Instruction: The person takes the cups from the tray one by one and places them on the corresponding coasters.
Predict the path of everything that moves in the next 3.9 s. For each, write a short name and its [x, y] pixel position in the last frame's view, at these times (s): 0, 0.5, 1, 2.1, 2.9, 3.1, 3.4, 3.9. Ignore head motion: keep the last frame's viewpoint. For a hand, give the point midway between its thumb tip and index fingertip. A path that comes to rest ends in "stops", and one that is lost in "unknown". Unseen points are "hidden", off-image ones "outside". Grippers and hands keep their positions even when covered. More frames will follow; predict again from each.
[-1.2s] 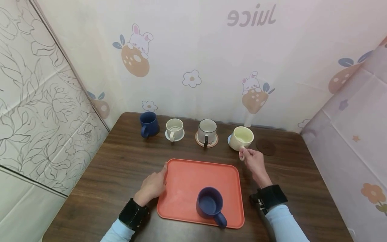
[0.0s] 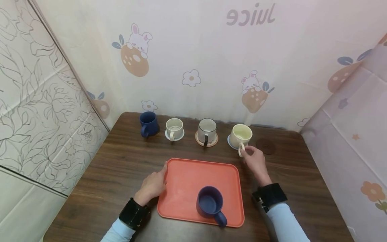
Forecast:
wide dark blue mug: [210, 203] [210, 203] [211, 203] [215, 196] [235, 179] [242, 175] [250, 171] [256, 168]
right hand: [248, 150] [230, 218] [231, 221] [233, 214] [248, 196] [254, 192] [260, 187] [266, 180]

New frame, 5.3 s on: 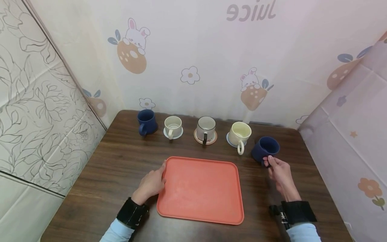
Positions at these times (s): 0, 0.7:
wide dark blue mug: [266, 150] [271, 142]
right hand: [273, 158] [278, 150]

